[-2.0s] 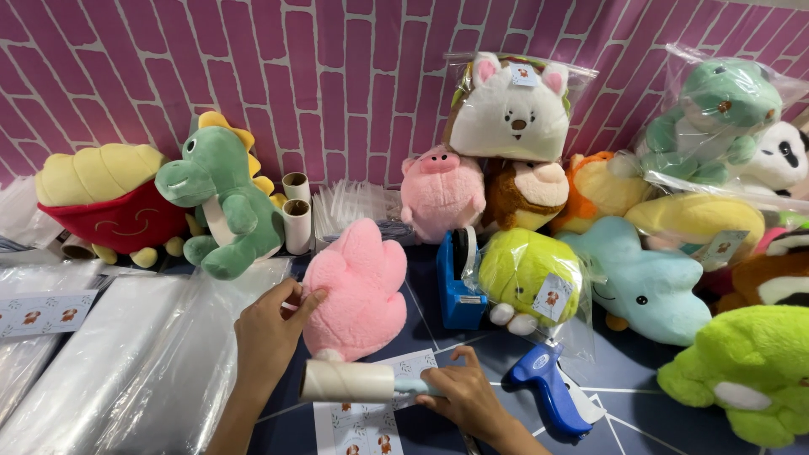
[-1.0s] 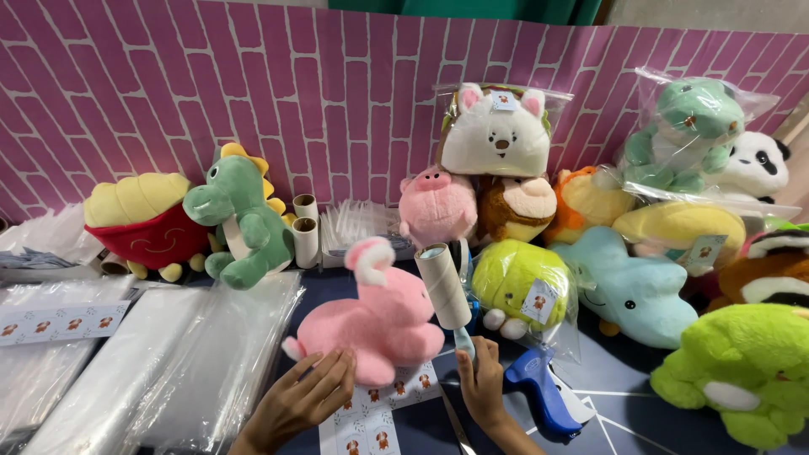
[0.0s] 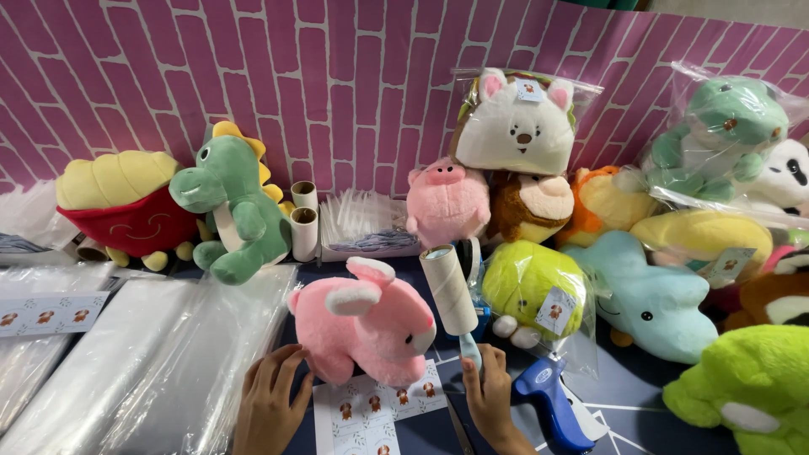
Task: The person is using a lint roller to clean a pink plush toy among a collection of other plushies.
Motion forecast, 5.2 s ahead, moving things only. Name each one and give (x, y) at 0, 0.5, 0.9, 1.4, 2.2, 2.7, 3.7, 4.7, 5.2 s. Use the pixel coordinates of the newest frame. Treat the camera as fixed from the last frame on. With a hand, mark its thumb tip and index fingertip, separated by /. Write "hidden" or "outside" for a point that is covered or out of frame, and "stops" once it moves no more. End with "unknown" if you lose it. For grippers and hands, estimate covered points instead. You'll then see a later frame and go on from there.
lint roller with light blue handle: (454, 305) (445, 306) (439, 307) (444, 304) (432, 308) (432, 309) (436, 309) (428, 313) (421, 328)
left hand: (310, 374)/(306, 354) (310, 374)/(313, 352) (318, 377)/(311, 355) (324, 380)/(307, 355) (328, 386)/(312, 354) (328, 382)/(313, 354) (331, 386)/(314, 351) (338, 359)/(295, 324) (319, 356)/(300, 334)
right hand: (467, 362)/(463, 359) (461, 363)/(460, 357) (460, 360)/(458, 359) (462, 361)/(462, 358) (455, 364)/(456, 356) (457, 363)/(455, 360) (457, 364)/(457, 345) (452, 367)/(452, 357) (448, 379)/(447, 369)

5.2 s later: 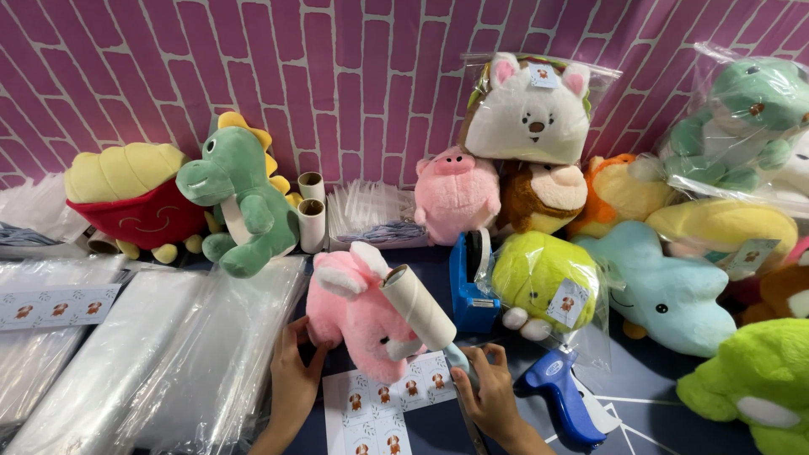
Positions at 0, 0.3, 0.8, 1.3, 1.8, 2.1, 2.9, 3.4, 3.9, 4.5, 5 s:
pink plush rabbit: (360, 313) (357, 313) (365, 314) (357, 312) (363, 311) (359, 308) (368, 299) (363, 306) (365, 302) (362, 299) (353, 302)
lint roller with light blue handle: (429, 318) (425, 323) (434, 305) (424, 325) (435, 311) (420, 332) (400, 346) (426, 323) (420, 330) (439, 316) (412, 344)
left hand: (327, 344)/(307, 322) (325, 346)/(307, 324) (325, 346)/(308, 325) (325, 347)/(307, 324) (329, 345)/(307, 323) (330, 345)/(308, 322) (325, 347)/(309, 323) (326, 346)/(311, 325) (321, 346)/(308, 325) (317, 343)/(309, 324) (309, 346)/(309, 335)
right hand: (455, 370)/(455, 360) (454, 373)/(454, 360) (457, 364)/(457, 354) (450, 377)/(449, 367) (455, 366)/(454, 352) (448, 379)/(451, 367) (438, 387)/(443, 368) (454, 374)/(456, 360) (450, 377)/(453, 359) (463, 367)/(463, 349) (446, 384)/(449, 363)

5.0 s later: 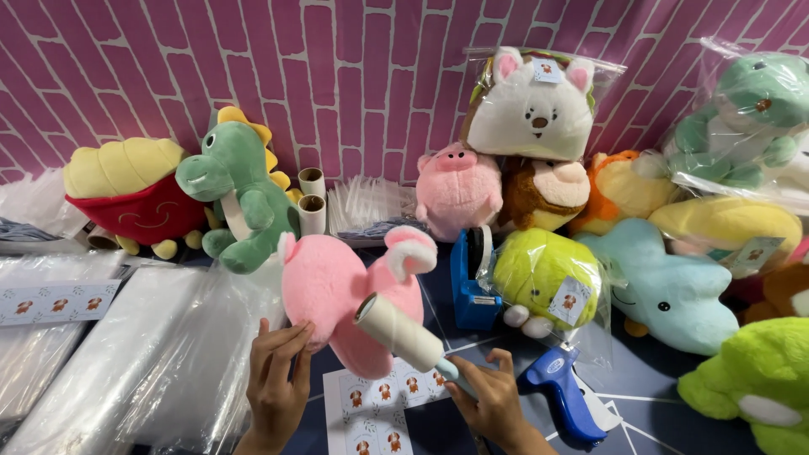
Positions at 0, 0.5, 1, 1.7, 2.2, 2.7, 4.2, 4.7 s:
pink plush rabbit: (354, 298) (353, 298) (353, 300) (353, 298) (355, 299) (355, 295) (374, 284) (369, 280)
lint roller with light blue handle: (413, 341) (415, 337) (435, 315) (426, 325) (428, 319) (394, 355) (397, 341) (403, 331)
left hand: (309, 343)/(309, 332) (314, 347)/(316, 337) (314, 349)/(316, 336) (316, 350)/(317, 337) (318, 349)/(319, 335) (315, 345)/(314, 329) (308, 332)/(315, 277) (328, 337)/(329, 288)
right hand: (447, 381)/(451, 360) (449, 379)/(451, 359) (461, 367)/(461, 347) (455, 374)/(457, 355) (455, 373)/(457, 353) (434, 392)/(441, 373) (434, 380)/(442, 364) (439, 374)/(446, 359)

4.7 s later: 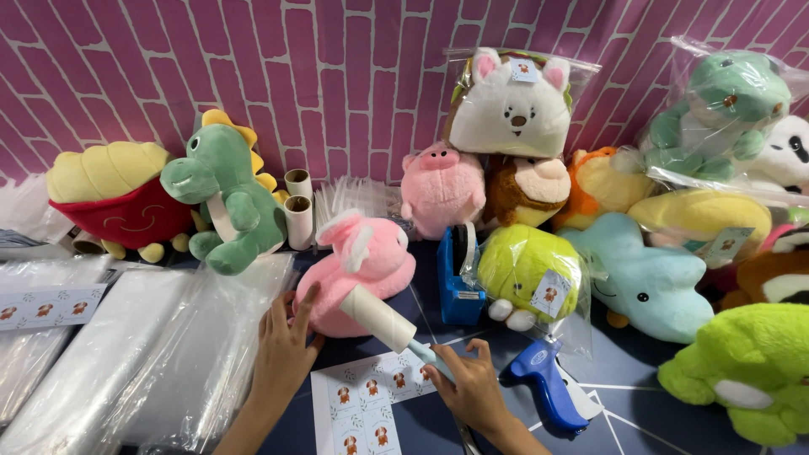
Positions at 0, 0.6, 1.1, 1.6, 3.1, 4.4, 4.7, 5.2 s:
pink plush rabbit: (355, 277) (348, 286) (345, 293) (346, 288) (349, 283) (347, 288) (351, 289) (353, 286)
lint roller with light blue handle: (389, 326) (373, 355) (402, 316) (378, 350) (382, 348) (405, 320) (400, 324) (383, 342)
left hand: (316, 334)/(315, 286) (327, 354)/(318, 316) (332, 359)/(323, 318) (333, 361)/(324, 317) (334, 360)/(325, 317) (321, 357)/(326, 317) (304, 350)/(317, 311) (307, 351)/(316, 312)
right hand: (425, 368)/(432, 353) (417, 385)/(420, 370) (433, 363)/(439, 350) (418, 385)/(424, 366) (421, 394)/(426, 374) (430, 375)/(437, 365) (427, 375)/(434, 364) (422, 386)/(425, 369)

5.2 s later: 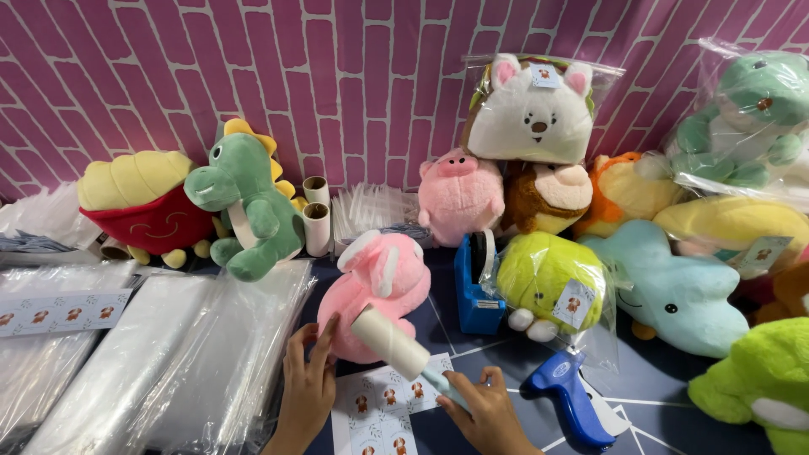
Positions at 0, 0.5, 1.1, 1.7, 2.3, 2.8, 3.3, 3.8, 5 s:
lint roller with light blue handle: (401, 351) (385, 375) (407, 344) (394, 364) (414, 338) (402, 356) (397, 364) (421, 333) (401, 359)
left hand: (325, 360)/(334, 320) (332, 363)/(336, 322) (326, 360)/(336, 321) (328, 364)/(336, 321) (329, 360)/(340, 321) (352, 366)/(339, 322) (349, 369)/(337, 355) (351, 365)/(346, 338) (346, 362)/(345, 335)
right hand: (441, 397)/(444, 380) (432, 404)/(435, 392) (444, 389)/(447, 376) (439, 399)/(440, 383) (448, 388)/(451, 374) (444, 395)/(444, 378) (443, 398)/(444, 380) (454, 386)/(455, 373) (441, 407)/(444, 383)

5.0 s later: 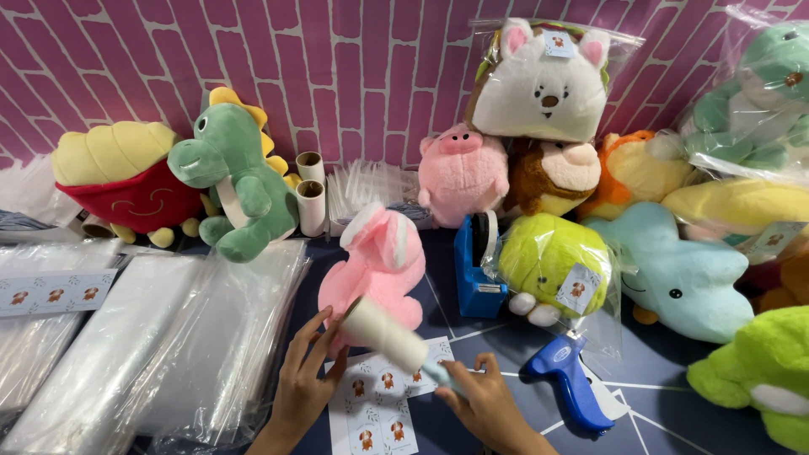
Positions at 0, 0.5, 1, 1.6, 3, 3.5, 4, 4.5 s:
lint roller with light blue handle: (398, 343) (415, 323) (404, 334) (414, 325) (396, 347) (422, 316) (394, 350) (429, 313)
left hand: (342, 345)/(340, 319) (341, 345)/(340, 319) (342, 344)/(338, 319) (343, 345)/(343, 320) (339, 343)/(333, 314) (331, 340)/(329, 312) (325, 339)/(323, 310) (324, 337)/(321, 308)
right hand: (438, 391)/(442, 367) (448, 373)/(451, 365) (442, 386)/(447, 364) (449, 378)/(454, 364) (438, 385)/(449, 380) (452, 373)/(459, 370) (441, 390)/(447, 374) (461, 366)/(467, 375)

